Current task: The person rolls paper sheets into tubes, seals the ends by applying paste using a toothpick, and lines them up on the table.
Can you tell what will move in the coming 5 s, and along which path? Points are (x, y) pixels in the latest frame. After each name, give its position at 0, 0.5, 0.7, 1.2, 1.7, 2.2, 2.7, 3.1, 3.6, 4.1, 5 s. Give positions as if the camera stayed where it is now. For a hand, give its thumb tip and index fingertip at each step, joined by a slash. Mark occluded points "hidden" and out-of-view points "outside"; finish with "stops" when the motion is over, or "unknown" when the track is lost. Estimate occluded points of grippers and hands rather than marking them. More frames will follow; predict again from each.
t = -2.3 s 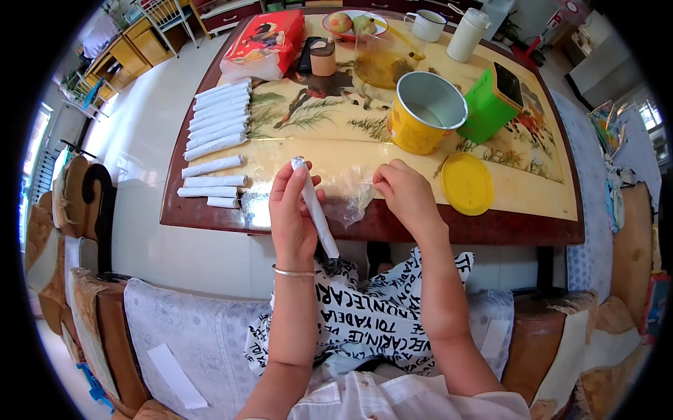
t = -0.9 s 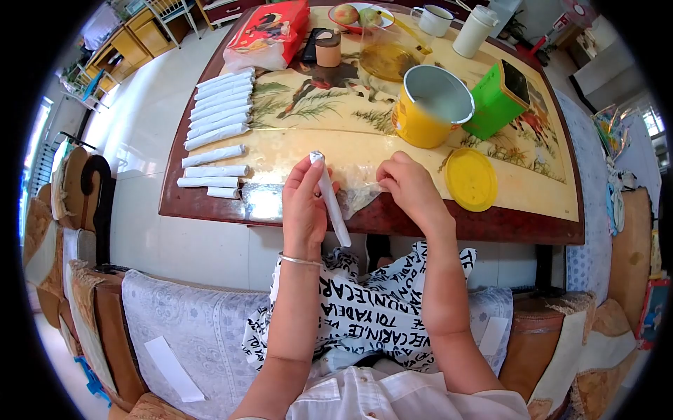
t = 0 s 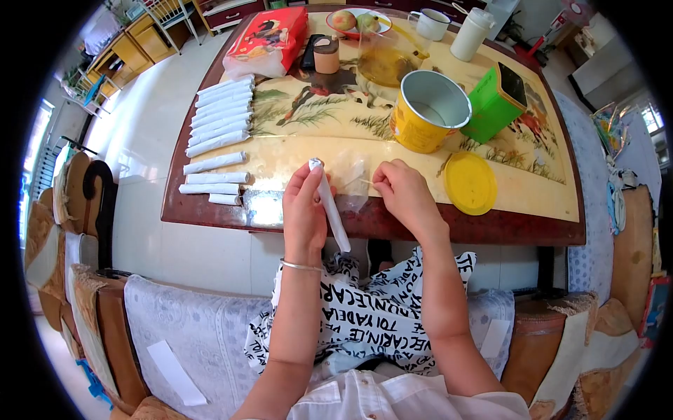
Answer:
white rolled paper tube: (330, 207) (331, 207) (331, 207) (333, 207) (331, 207) (331, 207) (327, 201) (342, 208) (337, 207) (339, 210) (346, 208)
wooden toothpick: (367, 182) (368, 178) (369, 183) (366, 178) (363, 178) (363, 181) (357, 162) (359, 175) (366, 178) (358, 178) (371, 173)
left hand: (316, 171)/(316, 165) (317, 172)/(317, 165) (318, 172)/(317, 166) (319, 172)/(319, 167) (319, 171)/(318, 165) (318, 171)/(318, 165) (314, 169)/(322, 155) (342, 189)/(347, 164) (344, 191)/(344, 169) (345, 194)/(346, 169) (356, 194)/(345, 175)
right hand: (378, 185)/(381, 184) (377, 183)/(381, 181) (379, 184)/(381, 182) (377, 182)/(379, 178) (371, 179)/(375, 177) (373, 182)/(374, 179) (372, 172)/(376, 167) (378, 180)/(382, 173) (383, 182)/(385, 174) (378, 187)/(379, 177) (397, 186)/(392, 171)

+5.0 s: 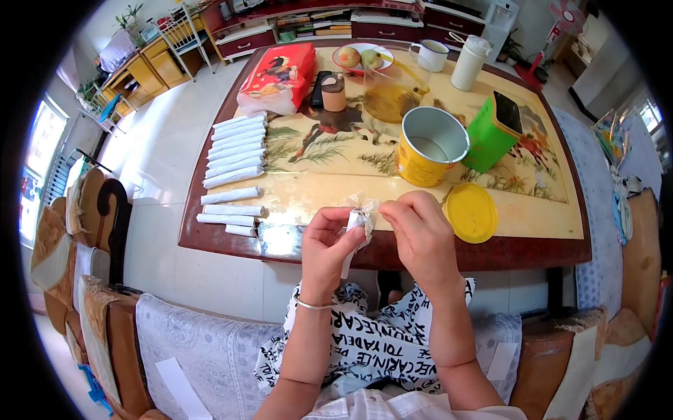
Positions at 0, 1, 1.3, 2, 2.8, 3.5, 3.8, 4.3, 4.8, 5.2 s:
white rolled paper tube: (351, 241) (344, 259) (324, 258) (293, 216) (307, 226) (308, 223) (305, 222) (303, 223) (298, 222) (305, 209)
wooden toothpick: (372, 211) (366, 201) (355, 217) (314, 238) (330, 250) (342, 252) (334, 236) (322, 210) (316, 201) (312, 195)
left hand: (360, 229)/(350, 212) (328, 220)/(331, 204) (287, 206)/(293, 196) (260, 195)/(263, 189) (275, 185)/(281, 180) (272, 188)/(277, 183) (272, 193)/(276, 188) (268, 198)/(272, 192) (267, 203)/(271, 197) (264, 197)/(264, 188)
right hand: (396, 221)/(391, 209) (385, 208)/(387, 204) (370, 216)/(372, 212) (329, 244)/(328, 236) (356, 245)/(349, 239) (361, 251)/(357, 245) (352, 243)/(344, 240) (327, 240)/(329, 235) (323, 243)/(321, 236) (342, 214)/(338, 209)

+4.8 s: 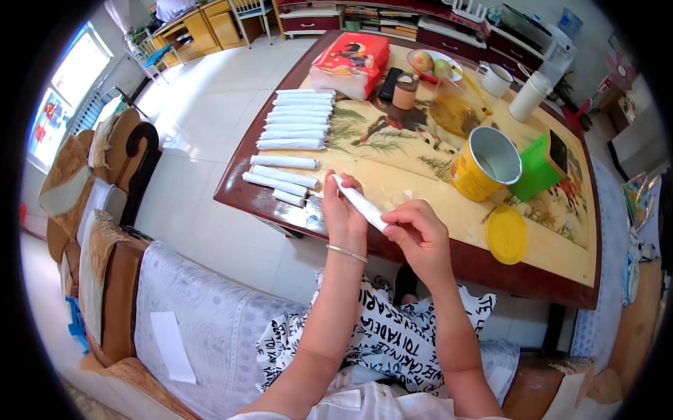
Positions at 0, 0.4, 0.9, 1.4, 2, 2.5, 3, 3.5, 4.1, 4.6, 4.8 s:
white rolled paper tube: (361, 204) (372, 192) (323, 147) (298, 158) stops
white rolled paper tube: (289, 145) (289, 145) (289, 145) (289, 145) (304, 145) (394, 136) (455, 205) (452, 214) (453, 211) (445, 206) (445, 211)
wooden toothpick: (389, 188) (384, 181) (378, 174) (387, 171) (403, 163) (439, 168) (479, 175) hidden hidden hidden (468, 173)
left hand: (329, 178)/(334, 173) (331, 171)/(330, 163) (282, 137)/(276, 130) (264, 135)/(252, 132) (311, 152)/(315, 143) (401, 153)/(387, 130) (457, 211)/(447, 192) (464, 227)/(452, 200) (464, 221)/(455, 202) (456, 211)/(450, 192) (454, 210)/(450, 191)
right hand: (390, 228)/(390, 221) (412, 206)/(409, 200) (387, 175)/(385, 160) (382, 174)/(382, 159) (411, 169)/(415, 179) (454, 169)/(449, 162) (470, 210)/(479, 195) (474, 213)/(475, 196) (474, 206)/(473, 199) (466, 205)/(472, 197) (461, 203)/(470, 200)

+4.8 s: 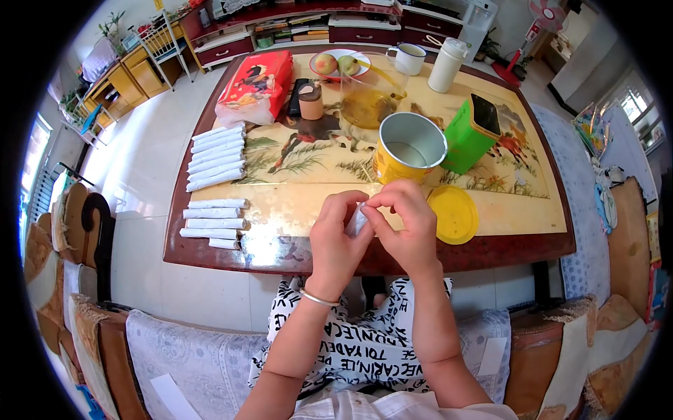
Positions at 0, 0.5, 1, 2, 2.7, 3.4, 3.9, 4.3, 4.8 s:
white rolled paper tube: (356, 220) (332, 241) (281, 234) (309, 233) (316, 232) (316, 233) (316, 233) (322, 226) (324, 224)
wooden toothpick: (368, 175) (460, 169) (346, 214) (352, 209) (351, 209) (352, 222) (354, 212) (335, 204) (329, 210)
left hand: (369, 215)/(358, 198) (326, 194)/(331, 178) (249, 186)/(264, 180) (297, 188)/(305, 189) (307, 189)/(313, 190) (305, 189)/(311, 189) (305, 189)/(312, 189) (303, 186)/(313, 180) (299, 184)/(310, 174)
right hand: (369, 208)/(377, 203) (461, 182)/(462, 178) (356, 215)/(354, 210) (359, 209)/(362, 206) (361, 212)/(363, 209) (360, 218)/(360, 215) (362, 211)/(364, 209) (353, 207)/(355, 204) (341, 216)/(344, 210)

